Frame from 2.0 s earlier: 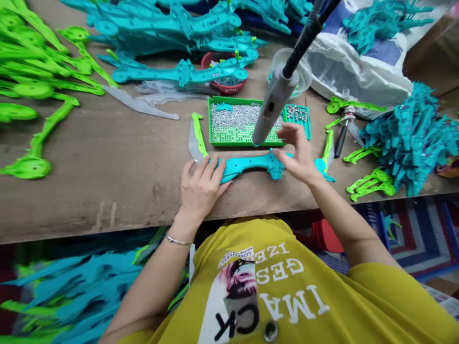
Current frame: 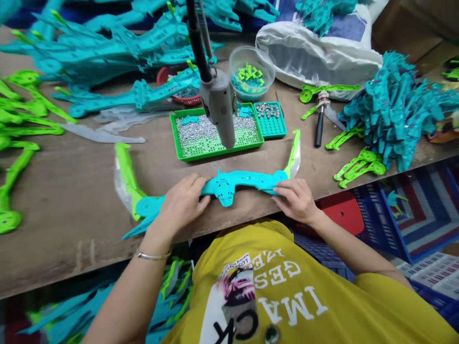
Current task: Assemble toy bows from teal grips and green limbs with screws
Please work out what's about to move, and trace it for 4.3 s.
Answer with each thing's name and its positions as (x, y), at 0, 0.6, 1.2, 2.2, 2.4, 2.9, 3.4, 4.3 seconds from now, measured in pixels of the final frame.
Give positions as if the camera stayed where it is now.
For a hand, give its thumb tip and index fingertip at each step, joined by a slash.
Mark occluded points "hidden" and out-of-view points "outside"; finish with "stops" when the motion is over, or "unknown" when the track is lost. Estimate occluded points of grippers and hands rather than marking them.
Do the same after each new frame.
teal toy bow with green limbs: (225, 184) (210, 183) (200, 184) (203, 181) (202, 181) (245, 170) (240, 179) (250, 175)
left hand: (206, 192)/(210, 181) (228, 192)/(232, 168) (237, 184)/(236, 181) (277, 179)/(273, 171) (278, 180)/(278, 166) (129, 214)/(41, 227) (162, 201)/(144, 191) (174, 200)/(166, 187)
right hand: (276, 196)/(272, 190) (252, 183)/(250, 173) (286, 187)/(293, 190) (289, 181)/(295, 163) (303, 170)/(302, 165) (330, 152)/(330, 136) unknown

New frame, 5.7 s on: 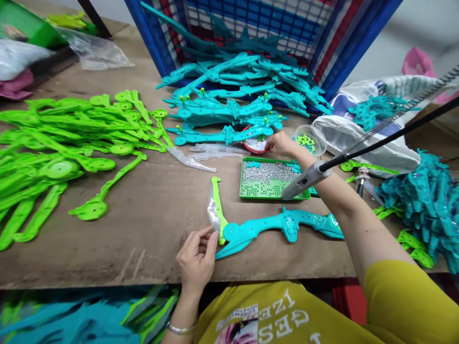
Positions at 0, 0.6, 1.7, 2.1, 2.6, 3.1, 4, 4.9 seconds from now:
teal toy bow with green limbs: (289, 223) (291, 221) (292, 222) (292, 222) (294, 219) (286, 223) (271, 232) (263, 227)
left hand: (216, 233)/(214, 228) (217, 234)/(217, 230) (219, 233)/(215, 228) (236, 248)/(225, 230) (225, 247)/(227, 237) (234, 259)/(220, 241) (231, 239)/(237, 233) (220, 238)/(220, 235)
right hand: (270, 151)/(266, 152) (301, 165)/(304, 166) (321, 215)/(319, 216) (316, 216)/(313, 219) (332, 239)/(339, 221) (255, 237)/(242, 214) (185, 228)/(200, 208) (210, 231)/(200, 219)

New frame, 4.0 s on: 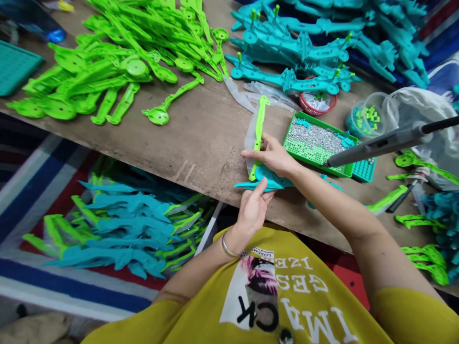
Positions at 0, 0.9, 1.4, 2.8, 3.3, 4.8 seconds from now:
teal toy bow with green limbs: (310, 185) (299, 181) (284, 172) (284, 186) (302, 184) (316, 170)
left hand: (271, 178)/(273, 178) (262, 173)/(256, 174) (283, 191)/(275, 190) (296, 218)/(296, 203) (242, 173)/(244, 153) (246, 146)/(242, 125)
right hand: (237, 152)/(248, 143) (254, 164)/(246, 151) (347, 208)/(338, 193) (350, 224)/(336, 208) (348, 220)/(345, 199) (369, 207)/(379, 194)

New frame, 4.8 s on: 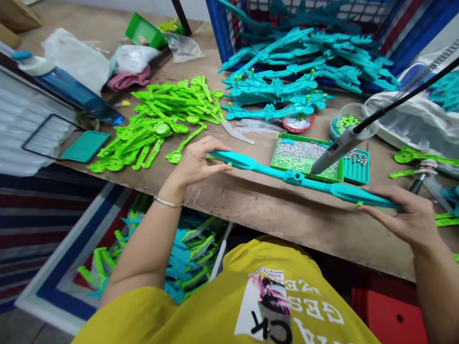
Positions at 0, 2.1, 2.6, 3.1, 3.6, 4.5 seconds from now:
teal bow grip half with wires: hidden hidden hidden outside outside (326, 202)
right hand: (360, 206)/(363, 191) (406, 211)/(397, 207) outside outside (431, 228)/(440, 223) (352, 226)/(361, 216)

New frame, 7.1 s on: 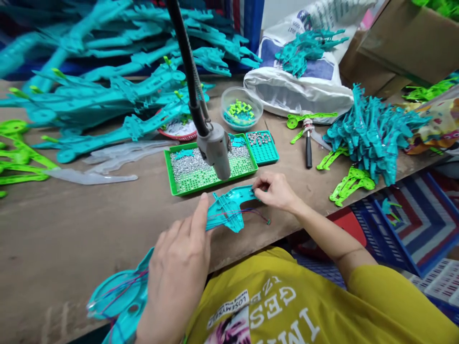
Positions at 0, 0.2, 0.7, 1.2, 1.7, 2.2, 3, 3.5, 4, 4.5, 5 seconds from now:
left hand: (211, 228)/(208, 194) (209, 229)/(206, 196) (209, 227)/(205, 199) (209, 226)/(204, 200) (210, 227)/(205, 201) (207, 228)/(202, 201) (211, 228)/(203, 202) (213, 229)/(206, 203) (215, 229)/(205, 209) (206, 218)/(196, 195) (254, 226)/(258, 217)
right hand: (258, 187)/(253, 189) (266, 153)/(257, 150) (271, 147)/(263, 143) (266, 142)/(262, 141) (253, 192)/(253, 190) (264, 148)/(258, 147) (253, 193)/(251, 192) (257, 194)/(252, 195) (254, 196)/(248, 199) (266, 214)/(261, 207) (261, 224)/(263, 219)

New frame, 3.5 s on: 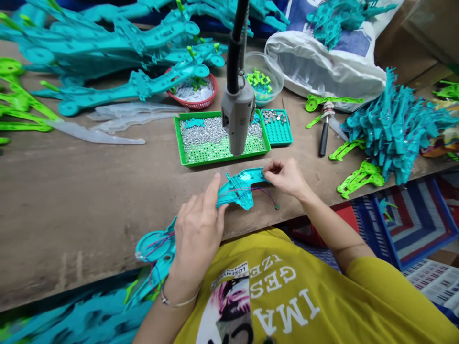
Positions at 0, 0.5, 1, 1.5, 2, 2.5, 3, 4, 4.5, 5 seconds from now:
teal bow grip half with wires: (238, 190) (236, 190) (228, 181) (228, 181) (228, 181) (228, 181) (228, 181) (223, 185) (223, 186) (211, 200)
left hand: (222, 202)/(217, 175) (224, 202)/(216, 181) (213, 192)/(204, 168) (262, 205)/(267, 197) (262, 195)/(261, 196) (266, 195)/(263, 198) (265, 200)/(263, 199) (181, 219)/(195, 206) (187, 215)/(196, 203) (133, 207)/(165, 181)
right hand: (267, 174)/(262, 175) (263, 177)/(256, 179) (275, 195)/(271, 188) (269, 203)/(270, 200) (263, 200)/(266, 192) (268, 199)/(268, 192) (265, 205)/(266, 196) (188, 192)/(189, 192) (186, 192)/(189, 193) (202, 186)/(207, 185)

